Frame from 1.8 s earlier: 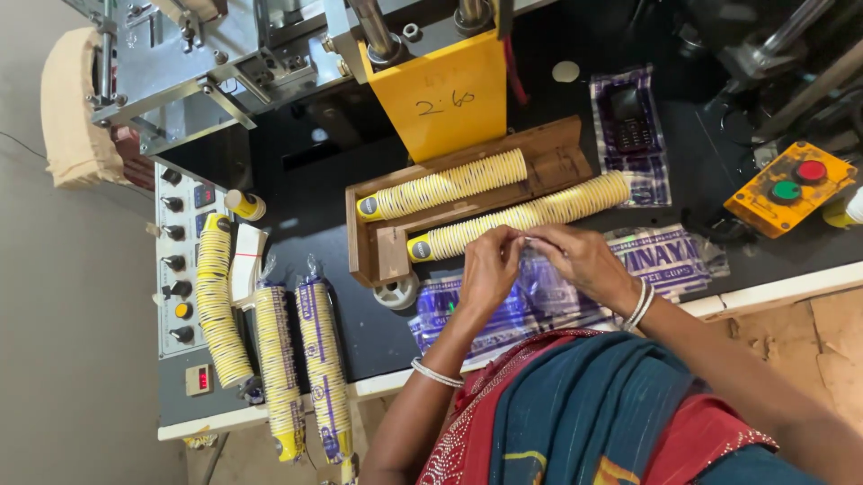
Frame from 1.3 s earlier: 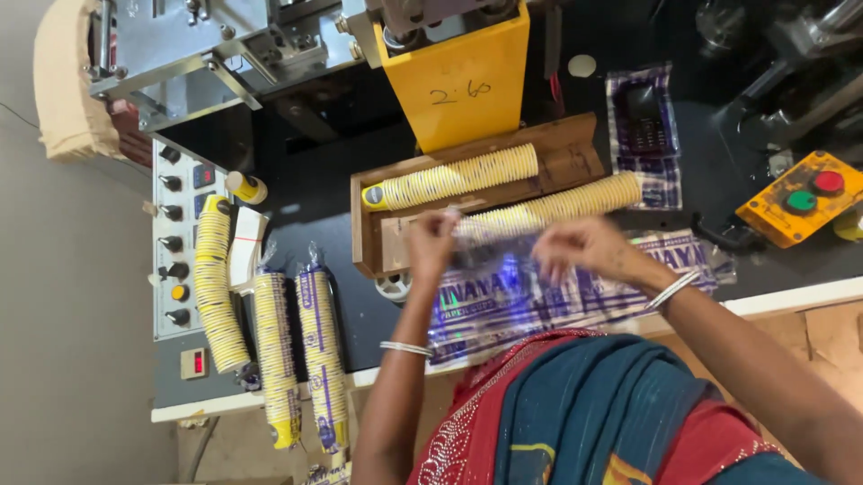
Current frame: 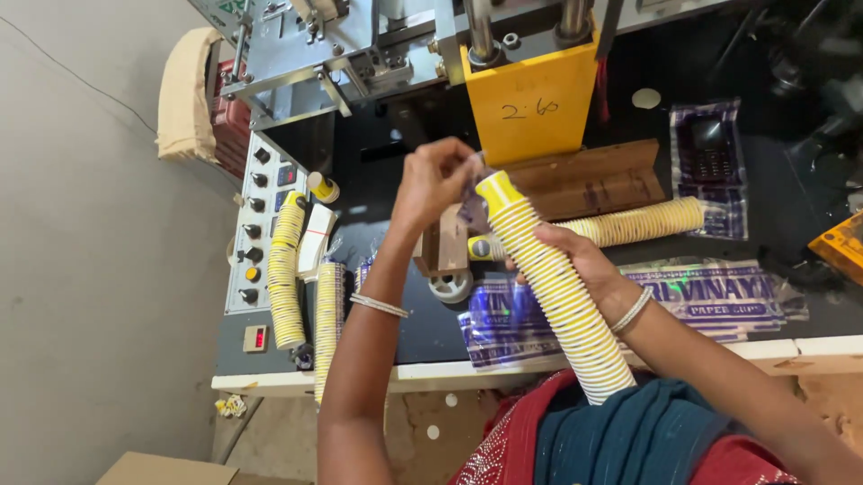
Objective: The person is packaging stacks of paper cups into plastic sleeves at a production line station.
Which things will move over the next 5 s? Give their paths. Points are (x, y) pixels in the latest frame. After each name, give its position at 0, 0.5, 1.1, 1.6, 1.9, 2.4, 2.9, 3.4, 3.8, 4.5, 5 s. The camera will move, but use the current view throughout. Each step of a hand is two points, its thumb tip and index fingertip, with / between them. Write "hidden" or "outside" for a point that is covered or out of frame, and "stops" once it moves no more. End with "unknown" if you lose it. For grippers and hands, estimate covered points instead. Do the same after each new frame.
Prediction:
stack of yellow paper cups: (556, 286) (593, 285) (617, 205) (737, 275) (653, 279) outside (530, 131) (609, 192) (588, 281) (451, 315) (423, 322)
purple-printed clear plastic sleeve: (473, 195) (586, 244) (618, 205) (771, 209) (667, 258) outside (534, 127) (608, 201) (588, 260) (451, 315) (423, 322)
left hand: (481, 171)/(483, 165) (599, 339)/(598, 337) (774, 283)/(760, 260) (607, 203)/(592, 128) (642, 301)/(656, 273) (475, 145)/(498, 65) (525, 116)/(545, 106) (579, 218)/(592, 198) (589, 236)/(605, 261) (479, 350)/(436, 306) (500, 249)/(506, 222)
right hand: (541, 227)/(511, 235) (649, 312)/(644, 315) (664, 297)/(631, 241) (750, 176)/(748, 163) (711, 183)/(703, 184) (601, 180)/(587, 179) (559, 146)/(573, 124) (622, 201)/(635, 185) (607, 255)/(632, 253) (662, 196)/(674, 198) (704, 203)/(720, 179)

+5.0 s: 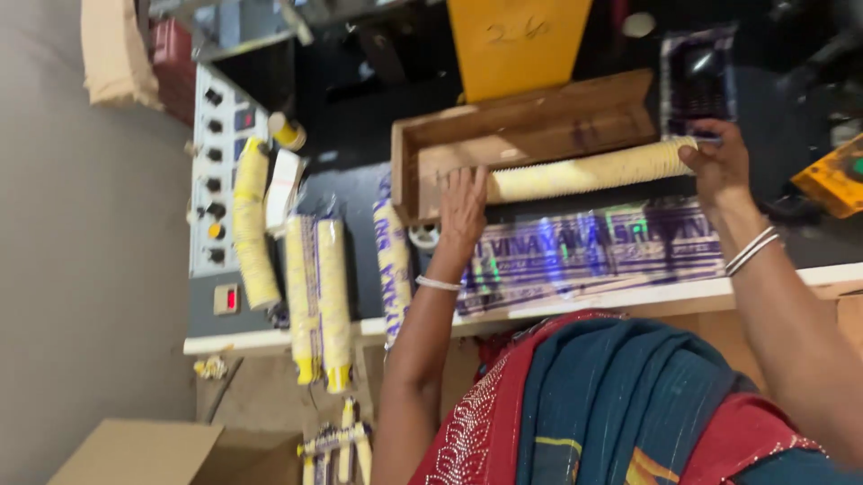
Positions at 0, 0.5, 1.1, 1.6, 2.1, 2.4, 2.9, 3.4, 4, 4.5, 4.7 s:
long stack of yellow paper cups: (580, 174) (543, 119) (493, 137) (513, 129) stops
short stack of yellow paper cups: hidden hidden (624, 121) (556, 182) (505, 203) stops
purple-printed clear plastic sleeve: hidden hidden hidden hidden (616, 242) (620, 242) (618, 247) (666, 253) (675, 245) (647, 255) (645, 255)
left hand: (475, 198)/(482, 169) (487, 151)/(485, 108) (535, 165)/(577, 126) (540, 217)/(555, 178) (569, 277)/(582, 247) (585, 277)/(594, 244) (594, 269)/(585, 248) (677, 252)/(675, 223) (658, 213)/(687, 187) (668, 224)/(657, 215) (664, 224)/(659, 219)
right hand: (683, 150)/(701, 125) (647, 129)/(670, 107) (616, 155)/(623, 114) (665, 224)/(690, 189) (709, 255)/(713, 247) (701, 255)/(711, 245) (700, 258)/(713, 252) (708, 258)/(712, 258) (718, 216)/(742, 203) (674, 233)/(677, 232) (661, 246)/(678, 244)

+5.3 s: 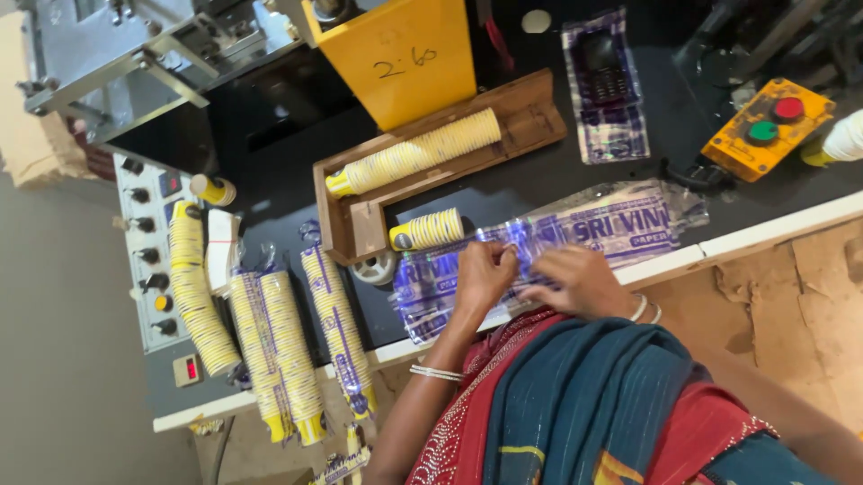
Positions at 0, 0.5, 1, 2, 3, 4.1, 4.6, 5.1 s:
long stack of yellow paper cups: (414, 154) (414, 154) (414, 154) (414, 154) (414, 154) (510, 229) (475, 260) (525, 243)
purple-printed clear plastic sleeve: (526, 249) (521, 247) (536, 238) (543, 247) (505, 252) (405, 196) (374, 168) (466, 197)
left hand: (517, 249)/(516, 259) (520, 245)/(513, 253) (520, 240)/(521, 245) (539, 245)/(527, 243) (491, 212)/(485, 210) (391, 144)/(379, 141) (373, 149)/(370, 142) (511, 215)/(503, 212)
right hand: (538, 278)/(540, 258) (533, 231)/(528, 222) (550, 221)/(548, 203) (555, 231)/(551, 217) (504, 213)/(499, 201) (492, 165)/(465, 175) (444, 199)/(415, 209) (526, 192)/(527, 197)

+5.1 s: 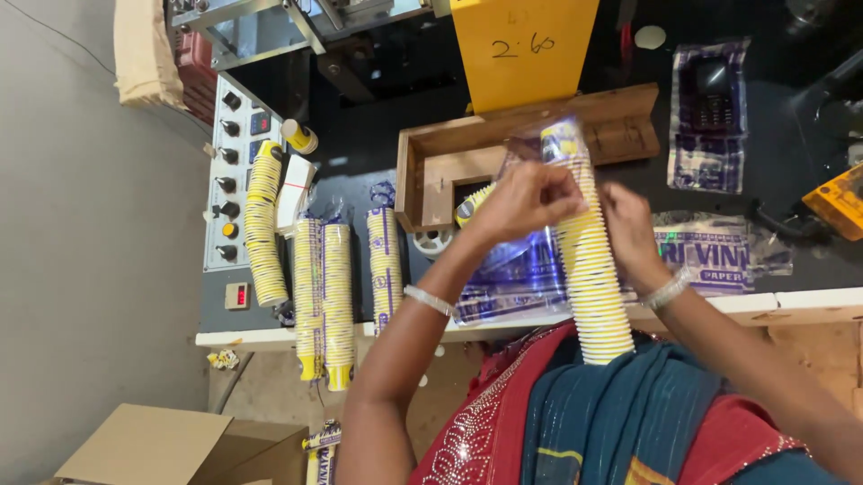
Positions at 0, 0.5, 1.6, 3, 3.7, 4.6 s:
long stack of yellow paper cups: (588, 242) (602, 230) (467, 157) (644, 253) (641, 236) (602, 211)
purple-printed clear plastic sleeve: (537, 189) (556, 250) (457, 176) (627, 221) (627, 231) (591, 185)
left hand: (581, 212)/(573, 209) (580, 181)/(578, 179) (446, 74)/(438, 81) (634, 164)/(638, 140) outside (594, 173)/(604, 152)
right hand: (596, 198)/(595, 202) (623, 255)/(610, 258) (522, 191)/(516, 98) (726, 18)/(739, 6) outside (622, 133)/(639, 109)

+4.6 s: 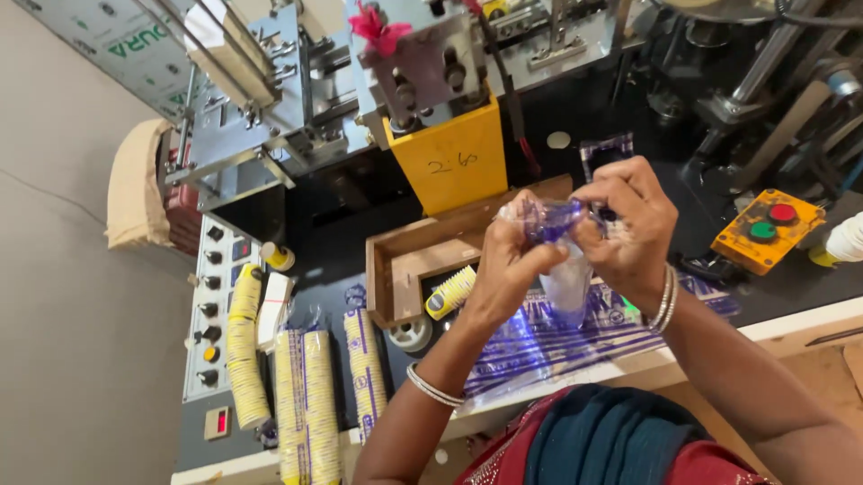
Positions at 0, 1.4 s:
long stack of yellow paper cups: (564, 269) (417, 362)
short stack of yellow paper cups: (452, 292) (477, 241)
purple-printed clear plastic sleeve: (560, 253) (417, 362)
left hand: (560, 244)/(565, 226) (418, 383)/(380, 357)
right hand: (575, 211)/(584, 192) (489, 249)/(501, 207)

